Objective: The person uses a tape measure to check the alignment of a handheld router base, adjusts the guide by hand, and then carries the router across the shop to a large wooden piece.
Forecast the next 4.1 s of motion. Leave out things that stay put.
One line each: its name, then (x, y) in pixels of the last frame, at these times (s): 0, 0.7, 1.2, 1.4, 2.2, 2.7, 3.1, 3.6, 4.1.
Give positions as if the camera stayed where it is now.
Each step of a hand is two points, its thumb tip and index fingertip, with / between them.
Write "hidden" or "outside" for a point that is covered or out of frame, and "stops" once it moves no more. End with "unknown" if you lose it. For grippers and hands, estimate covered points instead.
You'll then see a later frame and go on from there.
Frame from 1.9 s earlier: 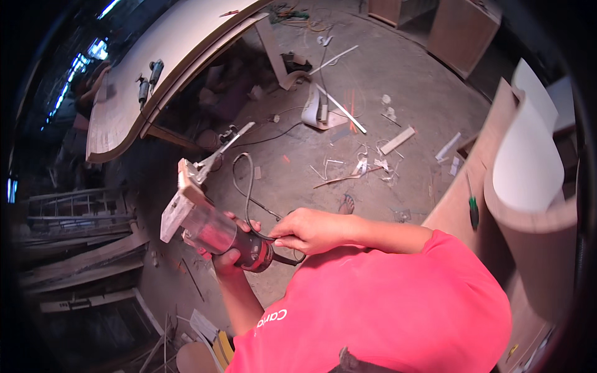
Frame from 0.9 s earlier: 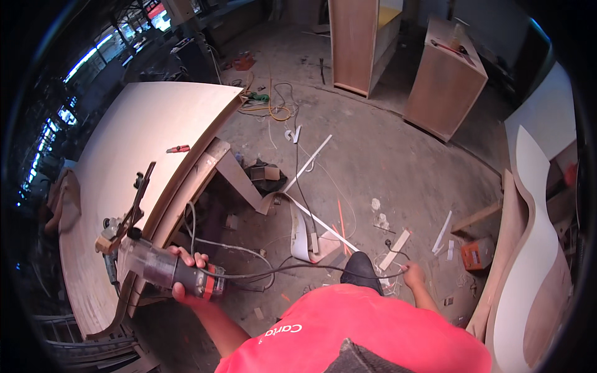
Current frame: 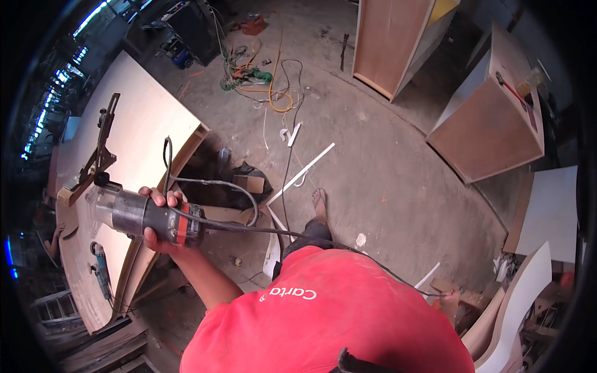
handheld trim router with guide and cord: (145, 217) (220, 31) (259, 39) (287, 23) (473, 122) (506, 238) (474, 307) outside outside
left hand: (150, 238)/(144, 188) (225, 29)/(232, 28) (267, 38)/(271, 44) (291, 23)/(294, 31) (471, 121)/(473, 135) (500, 232)/(496, 249) (473, 297)/(461, 314) outside outside
right hand: (443, 282)/(441, 286) (454, 216)/(452, 217) (440, 85)/(442, 87) (415, 72)/(417, 80) (427, 171)/(422, 178) (487, 220)/(483, 243) (476, 272)/(464, 299) (408, 359)/outside outside

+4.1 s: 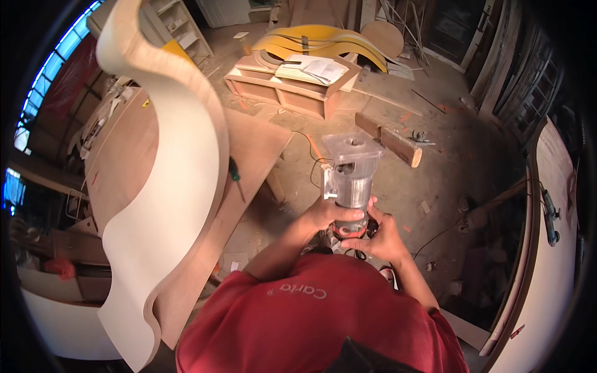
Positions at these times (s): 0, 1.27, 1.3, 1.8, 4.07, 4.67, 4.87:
handheld trim router with guide and cord: (350, 185) (299, 85) (299, 84) (249, 74) (152, 149) (154, 166) (153, 169)
left hand: (357, 216)/(369, 184) (321, 55)/(311, 55) (318, 53)/(309, 54) (264, 30)/(261, 36) (140, 110)/(137, 115) (141, 122)/(142, 122) (141, 124)/(143, 124)
right hand: (343, 246)/(354, 205) (328, 68)/(316, 61) (326, 66)/(314, 59) (286, 35)/(272, 33) unknown

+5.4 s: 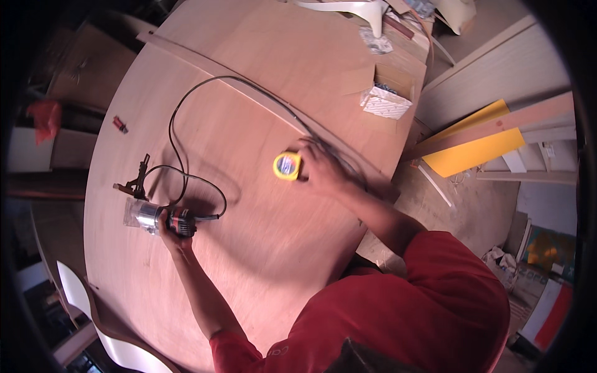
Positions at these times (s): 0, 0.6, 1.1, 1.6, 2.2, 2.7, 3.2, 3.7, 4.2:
handheld trim router with guide and cord: (160, 218) (250, 115) (262, 99) (269, 98) stops
yellow tape measure: (287, 166) (329, 78) (325, 83) stops
small flat plywood block: outside outside outside outside outside outside outside outside (223, 364)
left hand: (166, 210)/(172, 206) (254, 105)/(258, 108) (271, 217)/(260, 195) outside outside outside outside outside (240, 367)/(206, 364)
right hand: (295, 179)/(296, 151) (328, 92)/(343, 78) (334, 98)/(344, 88) (281, 328)/(256, 317) (279, 314)/(262, 306) (280, 323)/(268, 311) (272, 317)/(263, 308) (261, 350)/(254, 342) (223, 340)/(222, 333)

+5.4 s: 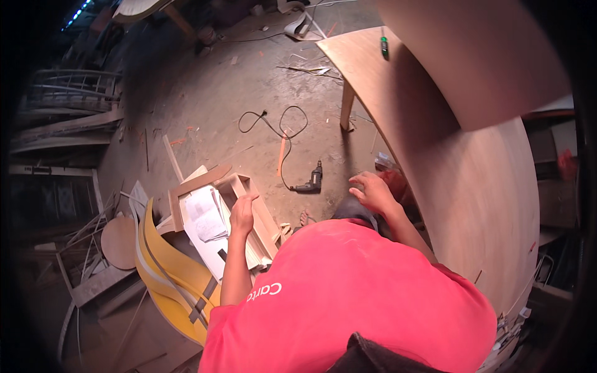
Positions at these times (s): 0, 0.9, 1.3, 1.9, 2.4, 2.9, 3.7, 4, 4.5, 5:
green-handled screwdriver: (383, 44) (383, 38) (383, 57) (377, 23) outside outside outside (367, 1) hidden hidden
large wavy white laminated wood panel: (476, 56) (476, 56) (476, 56) (476, 56) (476, 56) (452, 45) (450, 41) (446, 46) (453, 55) (472, 62)
left hand: (251, 199)/(256, 196) (222, 127)/(221, 129) (212, 79)/(212, 82) outside outside (468, 23)/(460, 39) (466, 23)/(469, 32) (456, 10)/(461, 20) (450, 4)/(453, 12) outside/(452, 11)
right hand: (353, 191)/(353, 182) (368, 47)/(376, 40) (379, 58)/(388, 59) (372, 20)/(374, 25) outside outside outside (396, 25)/(377, 22) (492, 142)/(487, 148) (529, 203)/(524, 221)

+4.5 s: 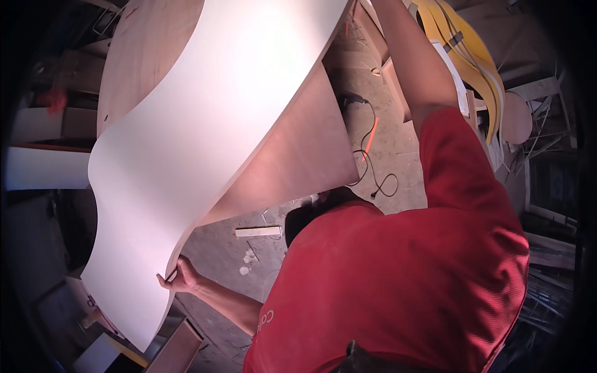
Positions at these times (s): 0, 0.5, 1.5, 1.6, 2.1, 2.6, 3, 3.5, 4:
large wavy white laminated wood panel: (219, 126) (169, 134) (81, 23) (76, 25) hidden hidden hidden hidden hidden
left hand: (157, 274)/(154, 260) (161, 276)/(160, 255) (132, 282)/(157, 282) (130, 283)/(150, 280) (118, 281)/(126, 252) unknown

